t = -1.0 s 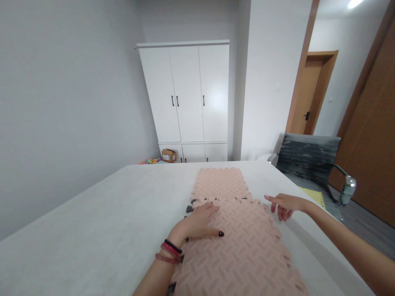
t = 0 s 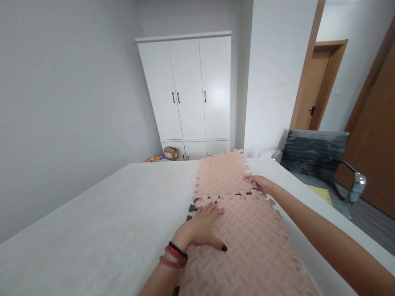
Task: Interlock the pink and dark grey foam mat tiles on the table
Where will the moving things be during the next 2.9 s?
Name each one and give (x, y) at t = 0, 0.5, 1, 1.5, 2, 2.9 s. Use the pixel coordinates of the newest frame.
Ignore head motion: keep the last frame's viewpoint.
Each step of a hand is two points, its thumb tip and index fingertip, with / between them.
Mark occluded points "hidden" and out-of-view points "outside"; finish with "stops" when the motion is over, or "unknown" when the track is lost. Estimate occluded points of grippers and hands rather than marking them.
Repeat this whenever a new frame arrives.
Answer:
pink foam mat tile: (222, 174) (216, 164) (203, 190) (169, 220) (161, 186) (258, 229)
right hand: (245, 178)/(248, 181) (245, 181)/(244, 179) (242, 201)/(233, 198) (222, 229)/(216, 222) (221, 195)/(212, 189) (315, 234)/(306, 238)

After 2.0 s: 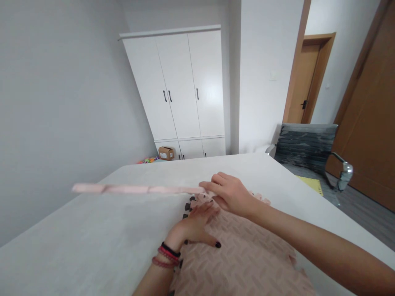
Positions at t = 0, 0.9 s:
pink foam mat tile: (145, 189) (244, 223)
left hand: (219, 251)/(220, 210) (196, 199)/(201, 198)
right hand: (211, 193)/(202, 188) (300, 224)/(293, 227)

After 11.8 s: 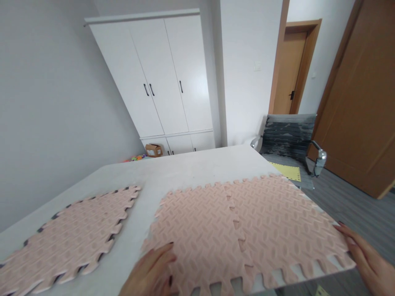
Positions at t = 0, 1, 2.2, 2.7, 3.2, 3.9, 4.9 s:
pink foam mat tile: (75, 232) (75, 232) (75, 232) (75, 232) (75, 232) hidden (114, 188)
left hand: (165, 278)/(175, 259) (241, 272)/(248, 251) (249, 291)/(242, 241) (252, 294)/(242, 242) (241, 258)/(244, 245) unknown

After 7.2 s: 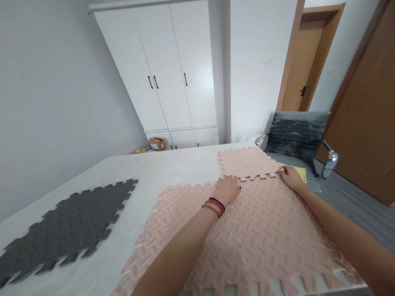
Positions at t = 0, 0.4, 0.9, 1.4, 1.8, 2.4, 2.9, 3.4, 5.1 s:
left hand: (239, 187)/(238, 179) (241, 186)/(238, 183) (246, 188)/(244, 179) (246, 189)/(245, 178) (248, 189)/(245, 181) (255, 186)/(252, 177) (256, 185)/(251, 179) (256, 186)/(250, 179) (98, 237)/(86, 247)
right hand: (280, 170)/(280, 169) (279, 171)/(280, 170) (279, 170)/(280, 168) (278, 169)/(279, 167) (276, 171)/(280, 169) (269, 172)/(279, 176) (259, 174)/(271, 175) (258, 174)/(267, 176) (262, 174)/(272, 179)

